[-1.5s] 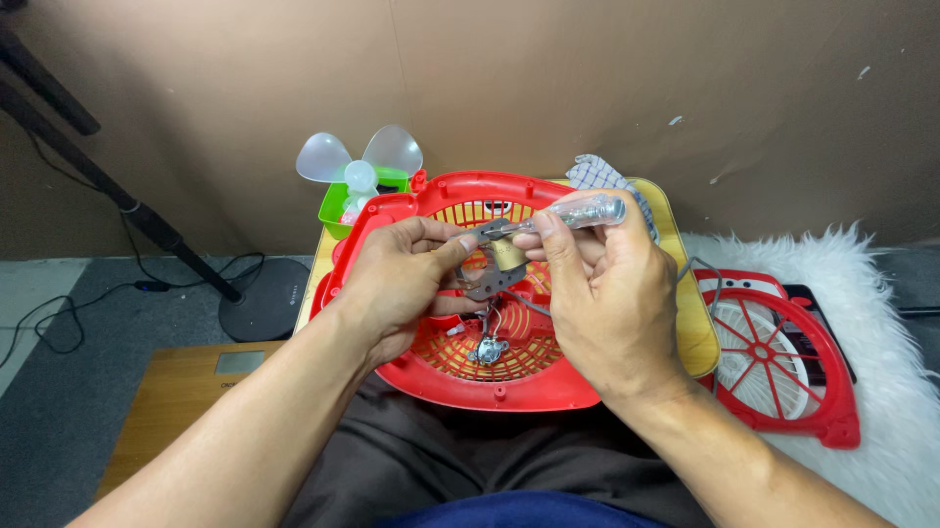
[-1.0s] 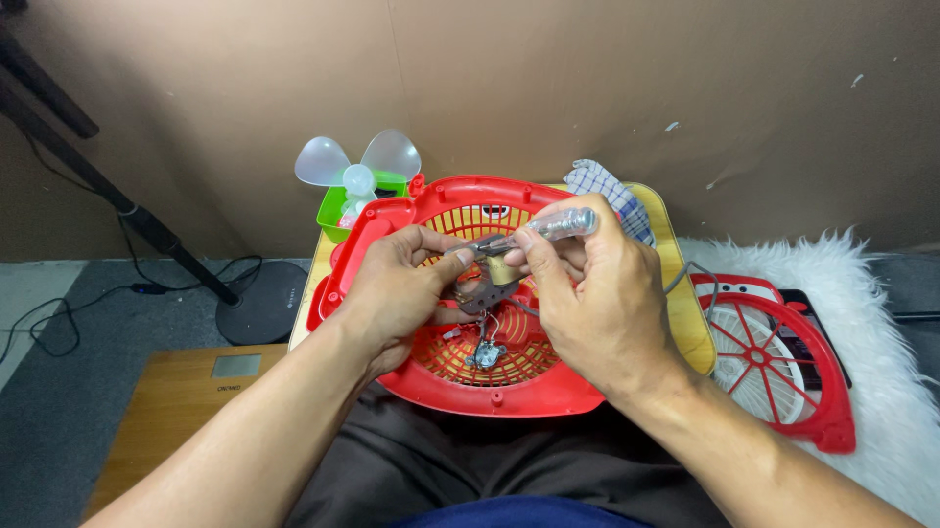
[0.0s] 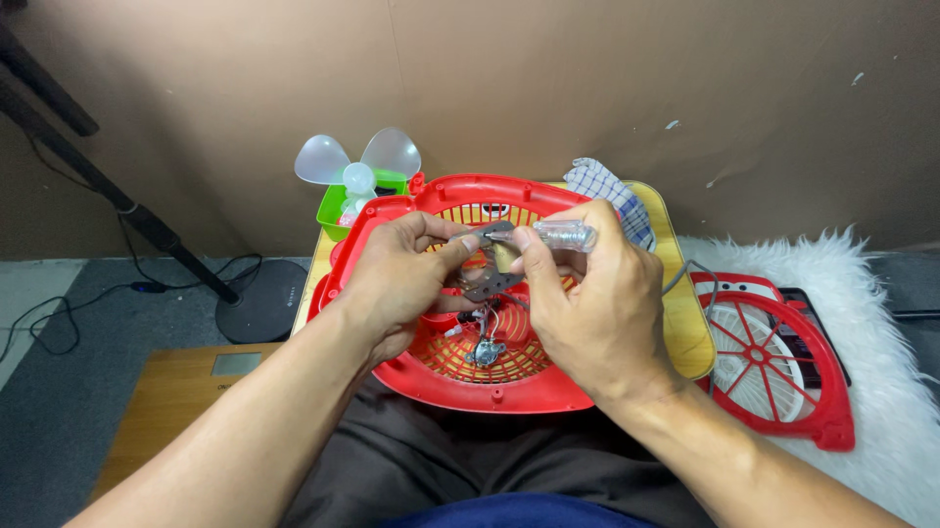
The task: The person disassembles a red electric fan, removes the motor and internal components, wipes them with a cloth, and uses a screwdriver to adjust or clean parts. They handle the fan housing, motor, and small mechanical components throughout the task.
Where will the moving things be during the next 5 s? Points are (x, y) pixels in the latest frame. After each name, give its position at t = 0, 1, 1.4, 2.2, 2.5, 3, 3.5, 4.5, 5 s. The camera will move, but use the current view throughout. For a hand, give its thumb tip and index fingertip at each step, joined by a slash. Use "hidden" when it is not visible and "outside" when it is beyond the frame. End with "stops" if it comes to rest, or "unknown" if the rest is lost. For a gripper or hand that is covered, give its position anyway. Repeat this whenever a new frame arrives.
clear-handled screwdriver: (551, 235) (527, 247) (524, 255) (595, 196) (581, 206) (597, 192) (651, 177) (624, 306) (624, 306)
fan motor stator with yellow coil: (491, 264) (486, 262) (483, 263) (485, 258) (487, 260) (488, 265) (483, 261) (469, 259) (476, 261)
blue and white checkered cloth: (613, 195) (613, 195) (613, 195) (613, 195) (613, 195) (613, 195) (613, 195) (603, 204) (570, 198)
left hand: (472, 238)/(473, 238) (469, 239)/(466, 240) (468, 239)/(465, 240) (463, 240)/(463, 238) (468, 241)/(465, 240) (466, 248)/(463, 244) (458, 243)/(460, 244) (439, 237)/(439, 244) (457, 240)/(454, 245)
right hand: (522, 232)/(545, 234) (518, 256)/(532, 239) (507, 254)/(534, 261) (577, 197)/(576, 201) (565, 209)/(568, 201) (572, 198)/(583, 198) (619, 172)/(644, 170) (619, 258)/(628, 243) (558, 188)/(551, 171)

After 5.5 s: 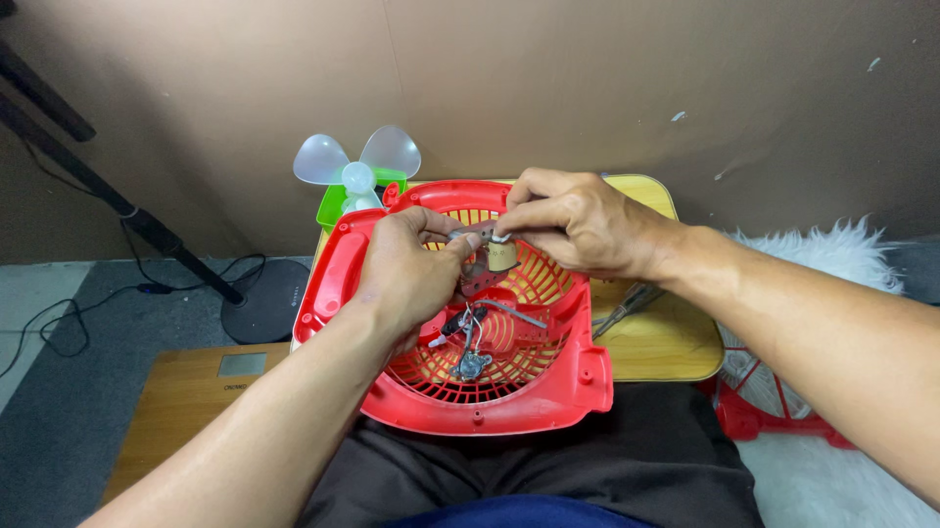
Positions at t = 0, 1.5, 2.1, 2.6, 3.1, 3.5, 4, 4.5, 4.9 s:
fan motor stator with yellow coil: (488, 258) (483, 248) (485, 249) (487, 252) (487, 258) (488, 252) (460, 242) (500, 244) (516, 232)
blue and white checkered cloth: (507, 235) (615, 207) (624, 212) (580, 218) (603, 214) (574, 232) (669, 256) stops
small metal bearing bracket: (470, 365) (470, 365) (470, 365) (470, 365) (470, 365) (470, 365) (470, 365) (470, 365) (458, 334)
left hand: (475, 235)/(468, 235) (460, 231)/(458, 231) (463, 230)/(463, 234) (471, 234)/(464, 233) (475, 241)/(467, 241) (465, 234)/(462, 235) (428, 220)/(446, 235) (424, 205)/(440, 234) (481, 381)/(450, 341)
right hand: (522, 242)/(499, 227) (631, 172)/(649, 159) (648, 167)/(669, 167) (554, 189)/(552, 176) (513, 251)/(502, 236) (566, 224)/(552, 219) (585, 204)/(583, 153) (504, 290)/(494, 224) (515, 274)/(515, 229)

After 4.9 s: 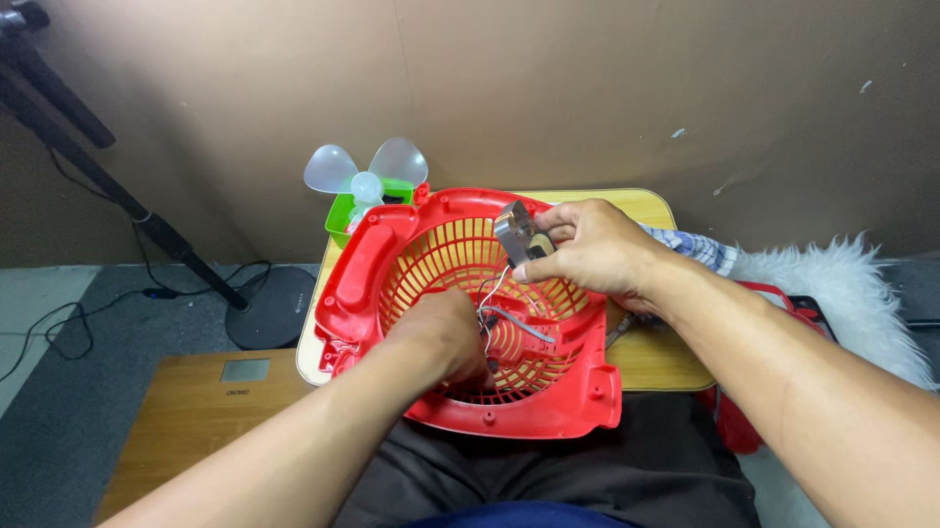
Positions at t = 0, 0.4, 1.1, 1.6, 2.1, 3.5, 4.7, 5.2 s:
fan motor stator with yellow coil: (521, 238) (524, 262) (501, 302) (514, 291) (511, 293) (521, 297) stops
blue and white checkered cloth: (686, 252) (686, 252) (686, 252) (686, 252) (686, 252) (571, 208) (533, 227) (534, 209)
small metal bearing bracket: (467, 340) (458, 313) (441, 264) (449, 239) (467, 238) (476, 233) (488, 240) (486, 238)
left hand: (486, 385)/(455, 345) (439, 342)/(428, 329) (446, 286)/(443, 261) (436, 253)/(442, 209) (448, 254)/(460, 211) (468, 247)/(466, 218) (484, 257)/(487, 215) (480, 256)/(477, 211)
right hand: (520, 279)/(520, 235) (527, 295)/(518, 251) (496, 350)/(511, 301) (501, 329)/(522, 283) (501, 308)/(520, 296) (540, 223)/(538, 194) (526, 232)/(501, 223) (520, 225)/(498, 209)

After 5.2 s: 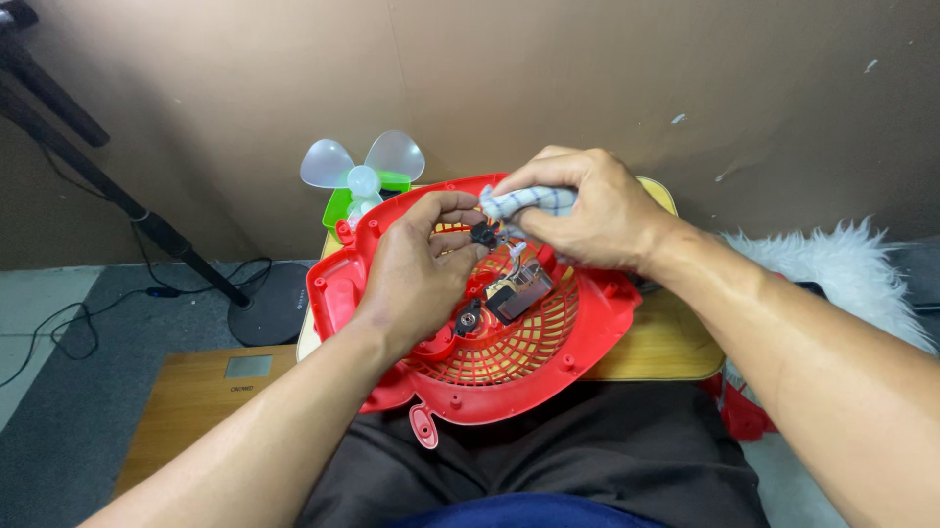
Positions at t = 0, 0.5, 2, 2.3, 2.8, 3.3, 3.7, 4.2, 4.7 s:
clear-handled screwdriver: hidden hidden (646, 286) (650, 276) (659, 257) (604, 211) (575, 227) (575, 230) (574, 240)
blue and white checkered cloth: (532, 204) (562, 250) (605, 206) stops
small metal bearing bracket: (483, 235) (481, 238) (462, 258) (469, 254) stops
left hand: (478, 252)/(475, 206) (475, 255)/(472, 205) (468, 278)/(470, 245) (471, 272)/(473, 243) (454, 267)/(463, 235) (459, 270)/(471, 235) stops
right hand: (518, 219)/(496, 204) (514, 231)/(513, 234) (628, 210)/(628, 201) (644, 304)/(615, 275) (648, 272)/(645, 248) (627, 195)/(603, 203) (587, 206)/(561, 222) (589, 207)/(566, 224) (589, 221)/(566, 231)

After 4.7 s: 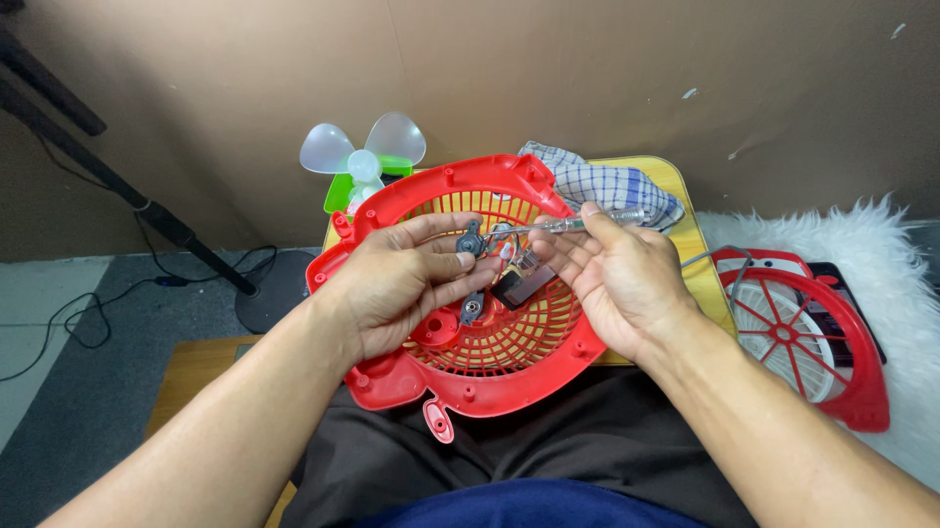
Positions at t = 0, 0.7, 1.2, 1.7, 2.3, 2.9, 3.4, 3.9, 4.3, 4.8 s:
clear-handled screwdriver: (576, 223) (576, 215) (576, 212) (587, 208) (579, 213) (575, 223) (554, 273) (517, 277) (534, 316) (534, 316)
left hand: (462, 257)/(477, 221) (461, 253)/(473, 225) (464, 256)/(476, 227) (463, 253)/(476, 229) (463, 243)/(479, 241) (478, 241)/(489, 242) (470, 247)/(476, 236) (483, 255)/(491, 244) stops
right hand: (592, 204)/(568, 214) (594, 194)/(571, 208) (586, 192)/(560, 202) (585, 193)/(577, 198) (525, 217)/(518, 214) (515, 238)/(501, 224) (546, 252)/(515, 226) (517, 276)/(500, 245) (511, 268)/(491, 247) (510, 267)/(487, 250)

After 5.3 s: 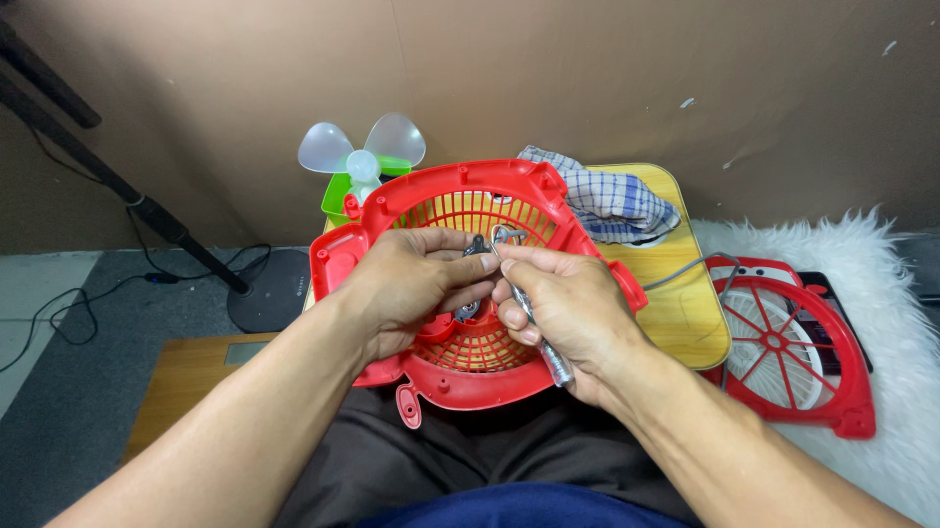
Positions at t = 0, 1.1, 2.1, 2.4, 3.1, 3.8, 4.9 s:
clear-handled screwdriver: (532, 318) (543, 317) (539, 300) (540, 301) (546, 296) (533, 319) (571, 281)
small metal bearing bracket: (476, 249) (469, 249) (473, 258) (473, 258) (468, 267) (471, 258) (461, 255)
left hand: (489, 255)/(494, 251) (482, 260)/(482, 245) (481, 268)/(485, 256) (482, 270)/(484, 258) (479, 283)/(481, 264) (453, 240)/(478, 249) (444, 236)/(463, 248)
right hand: (506, 269)/(487, 251) (508, 262)/(491, 253) (512, 271)/(490, 262) (509, 271)/(490, 264) (516, 277)/(492, 270) (506, 278)/(495, 263) (521, 242)/(506, 238)

